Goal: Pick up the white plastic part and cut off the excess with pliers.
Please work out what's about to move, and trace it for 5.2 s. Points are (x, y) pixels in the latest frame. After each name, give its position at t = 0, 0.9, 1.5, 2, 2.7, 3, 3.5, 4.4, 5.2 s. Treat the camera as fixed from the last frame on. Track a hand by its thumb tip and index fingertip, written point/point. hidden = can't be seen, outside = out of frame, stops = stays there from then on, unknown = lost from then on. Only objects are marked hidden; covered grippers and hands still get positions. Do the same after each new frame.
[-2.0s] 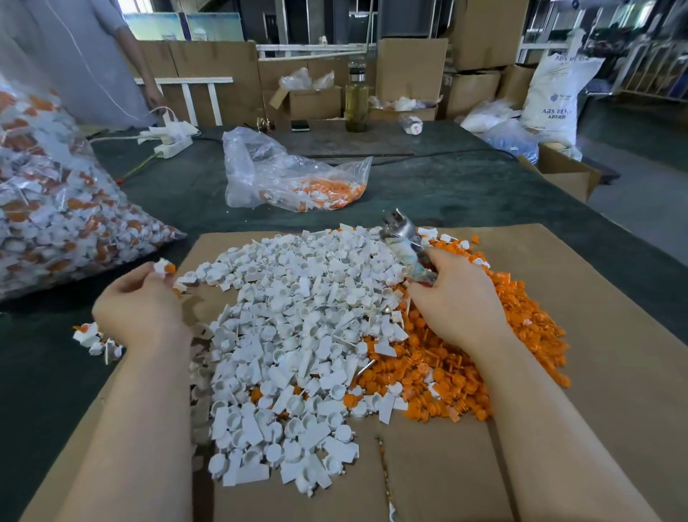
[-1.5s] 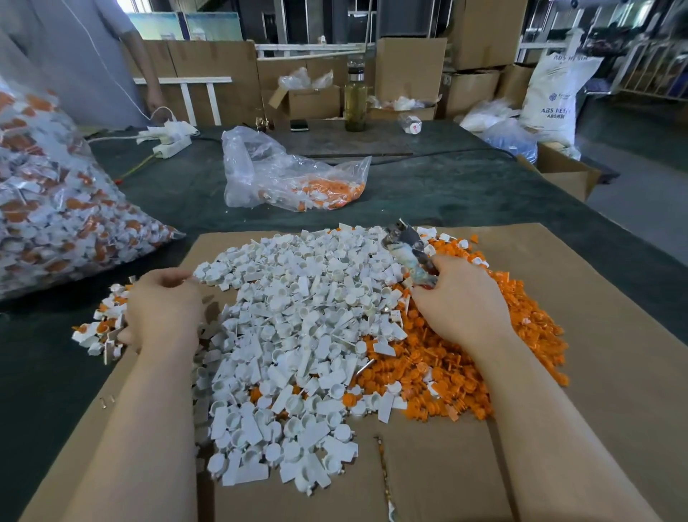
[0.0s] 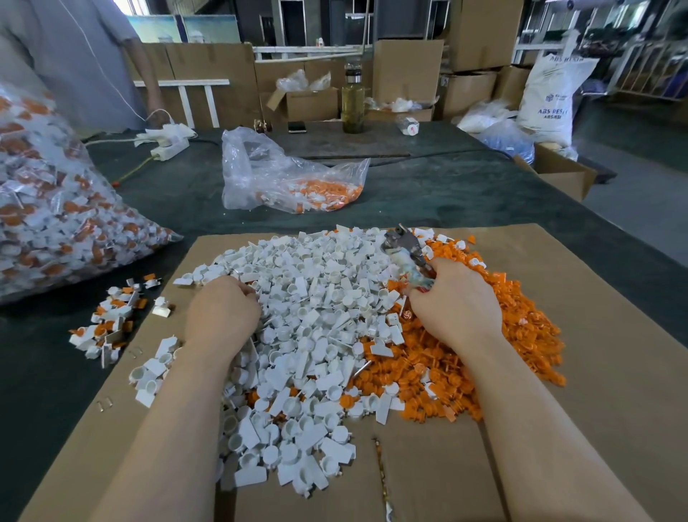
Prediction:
metal pliers with taped handle: (411, 262) (399, 238) (392, 234) (389, 235) (390, 237) (389, 236) (386, 236) (376, 265) (368, 264)
white plastic part: hidden (337, 259) (346, 255) (357, 254) (361, 256) (362, 256) (363, 258) (328, 242) (315, 233)
small orange plastic insert: hidden (379, 263) (369, 257) (370, 257) (372, 257) (372, 257) (373, 258) (340, 243) (325, 234)
left hand: (244, 293)/(248, 294) (338, 270)/(341, 250) (352, 258)/(350, 247) (361, 261)/(358, 253) (370, 263)/(365, 251) (370, 262)/(366, 250) (369, 261)/(368, 250) (334, 245)/(334, 241) (317, 238)/(314, 232)
right hand: (413, 282)/(424, 287) (386, 261)/(392, 272) (374, 255)/(379, 255) (371, 258)/(381, 260) (371, 262)/(384, 264) (370, 262)/(382, 262) (371, 260)/(378, 258) (374, 309)/(371, 298) (374, 298)/(373, 297)

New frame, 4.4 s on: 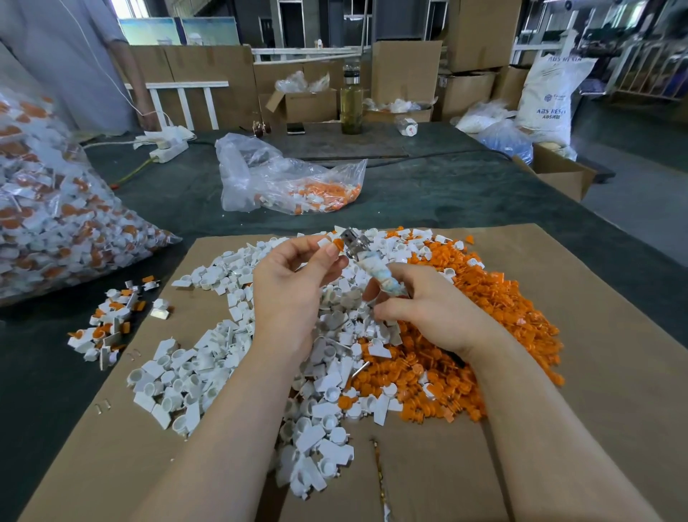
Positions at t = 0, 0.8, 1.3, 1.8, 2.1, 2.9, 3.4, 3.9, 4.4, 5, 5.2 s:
metal pliers with taped handle: (374, 266) (366, 265) (394, 257) (406, 263) (411, 277) (408, 274) (409, 244) (403, 232) (394, 230) (386, 233) (384, 233)
white plastic part: (326, 243) (313, 234) hidden hidden hidden hidden hidden hidden hidden hidden hidden
small orange plastic insert: (338, 244) (323, 236) hidden hidden hidden hidden hidden hidden hidden hidden hidden
white plastic part: hidden hidden hidden hidden hidden (291, 267) (331, 259) (345, 261) (338, 255) (351, 259) (355, 258)
small orange plastic insert: hidden hidden hidden hidden hidden hidden hidden (383, 257) (370, 259) stops
left hand: (332, 247)/(331, 242) (314, 239)/(312, 233) (173, 295)/(172, 286) (249, 291)/(247, 287) (268, 280)/(273, 267) (288, 258)/(293, 253) (335, 265)/(329, 250) (339, 268)/(338, 254) (348, 258)/(333, 247) (360, 263)/(352, 245) (364, 259)/(360, 245)
right hand: (372, 310)/(369, 299) (372, 299)/(371, 298) (393, 287)/(406, 288) (408, 284)/(421, 288) (418, 295)/(435, 293) (413, 293)/(429, 284) (405, 267)/(413, 258) (382, 256)/(389, 247) (375, 260)/(376, 248) (368, 260)/(376, 249) (368, 259)/(378, 255)

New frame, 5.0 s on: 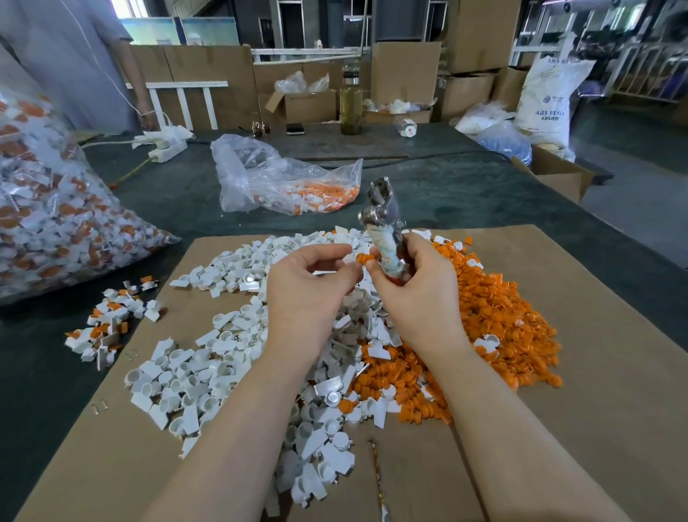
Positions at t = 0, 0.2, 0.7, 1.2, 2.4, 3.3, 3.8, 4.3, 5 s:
metal pliers with taped handle: (385, 232) (384, 233) (379, 237) (391, 239) (366, 271) (387, 260) (394, 257) (396, 259) (415, 280)
white plastic part: (350, 258) (355, 258) (358, 260) (341, 256) (323, 246) (150, 287) hidden hidden hidden
small orange plastic insert: (363, 258) (366, 258) (368, 260) (352, 256) (332, 245) (159, 293) hidden hidden hidden
left hand: (359, 263)/(351, 245) (363, 259)/(359, 245) (363, 263)/(365, 250) (350, 256)/(345, 247) (328, 250)/(327, 238) (137, 300)/(137, 282) (116, 298)/(114, 300) (179, 320)/(162, 328) (265, 301)/(261, 314)
right hand: (367, 259)/(376, 249) (367, 258)/(377, 254) (365, 264)/(374, 259) (382, 275)/(376, 259) (370, 305)/(367, 304) (388, 290)/(398, 293) (396, 287)/(403, 288) (394, 287)/(408, 290) (425, 302)/(440, 299)

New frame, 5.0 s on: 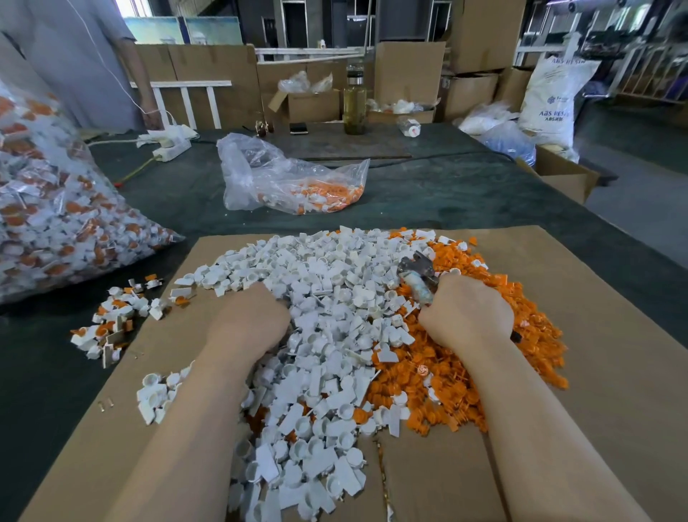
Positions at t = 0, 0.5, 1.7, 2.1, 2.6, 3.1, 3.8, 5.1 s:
metal pliers with taped handle: (419, 281) (417, 276) (399, 234) (394, 231) (395, 231) (386, 234) (395, 244) (381, 265)
white plastic part: hidden (288, 290) (345, 260) (352, 257) (361, 256) (359, 259) (342, 251) (333, 243)
small orange plastic insert: hidden hidden (374, 260) (366, 261) (372, 256) (371, 257) (353, 252) (345, 243)
left hand: (269, 301)/(266, 313) (287, 288)/(281, 293) (351, 265)/(349, 253) (354, 262)/(349, 261) (367, 265)/(362, 265) (369, 267)/(362, 264) (349, 252)/(344, 254) (341, 247)/(339, 246)
right hand: (429, 303)/(444, 300) (431, 297)/(440, 293) (377, 262)/(383, 251) (371, 259)/(377, 245) (374, 257)/(384, 250) (369, 262)/(375, 252) (378, 276)/(381, 273) (365, 299)/(369, 292)

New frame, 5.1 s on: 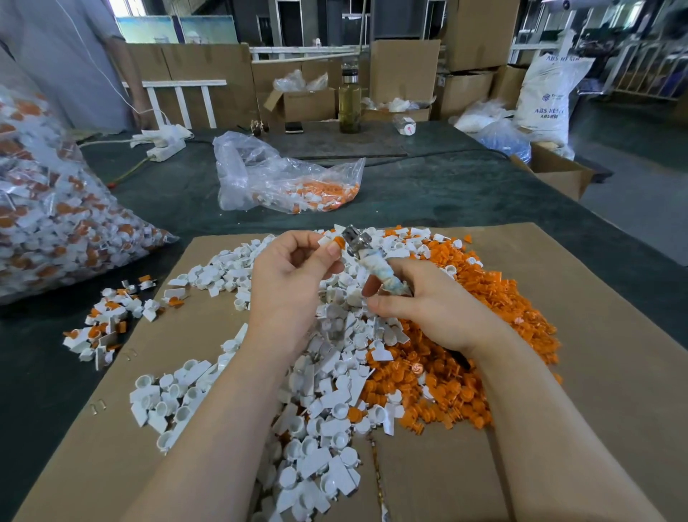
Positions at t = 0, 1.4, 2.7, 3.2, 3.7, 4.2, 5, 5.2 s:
metal pliers with taped handle: (375, 264) (411, 250) (419, 276) (420, 242) (398, 236) (394, 232) stops
white plastic part: hidden hidden hidden (292, 262) (351, 263) (334, 256) (344, 254) (351, 254)
small orange plastic insert: hidden hidden hidden hidden (379, 261) (369, 256) stops
left hand: (335, 246)/(333, 245) (155, 309)/(150, 298) (269, 293)/(273, 284) (281, 242)/(293, 248) (354, 265)/(353, 251) (339, 257)/(329, 240) (356, 263)/(342, 246) (361, 261)/(349, 246)
right hand: (359, 298)/(363, 291) (406, 271)/(421, 280) (429, 300)/(439, 297) (408, 262)/(417, 266) (383, 258)/(386, 250) (375, 258)/(376, 246) (364, 259)/(370, 244) (369, 255)/(376, 243)

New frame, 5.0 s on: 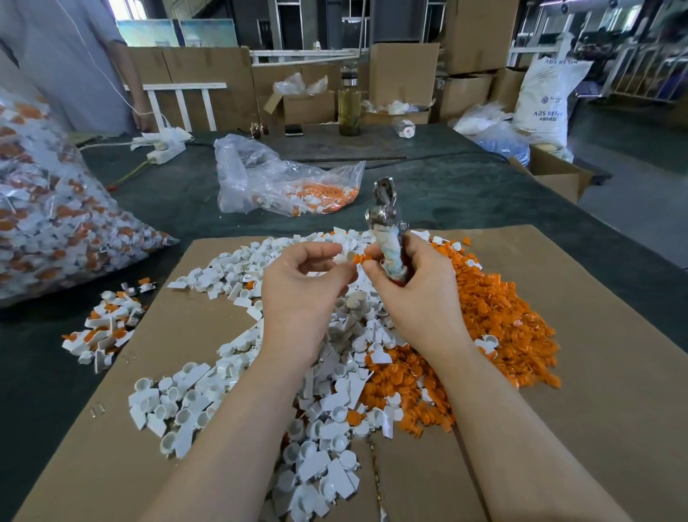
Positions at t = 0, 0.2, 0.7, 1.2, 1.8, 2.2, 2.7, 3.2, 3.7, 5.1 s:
metal pliers with taped handle: (388, 232) (391, 233) (391, 234) (379, 239) (377, 258) (368, 272) (362, 273) (403, 255) (426, 273) (393, 260)
white plastic part: (343, 257) (350, 257) (359, 259) (358, 258) (327, 248) (323, 245) (319, 246) (202, 274) hidden hidden
small orange plastic insert: (359, 258) (363, 257) (371, 257) (367, 258) (339, 247) (335, 245) (330, 246) hidden hidden hidden
left hand: (355, 265)/(341, 249) (360, 263)/(348, 249) (367, 262)/(362, 253) (367, 262)/(361, 253) (336, 253)/(332, 246) (332, 250)/(330, 243) (328, 251)/(326, 243) (199, 272)/(194, 267) (150, 319)/(130, 314) (299, 260)/(301, 247)
right hand: (363, 261)/(369, 247) (368, 258)/(375, 246) (370, 261)/(379, 251) (369, 275)/(367, 253) (365, 299)/(363, 286) (362, 310)/(357, 302) (361, 304)/(356, 303) (402, 277)/(412, 283) (435, 297)/(448, 291) (382, 277)/(401, 270)

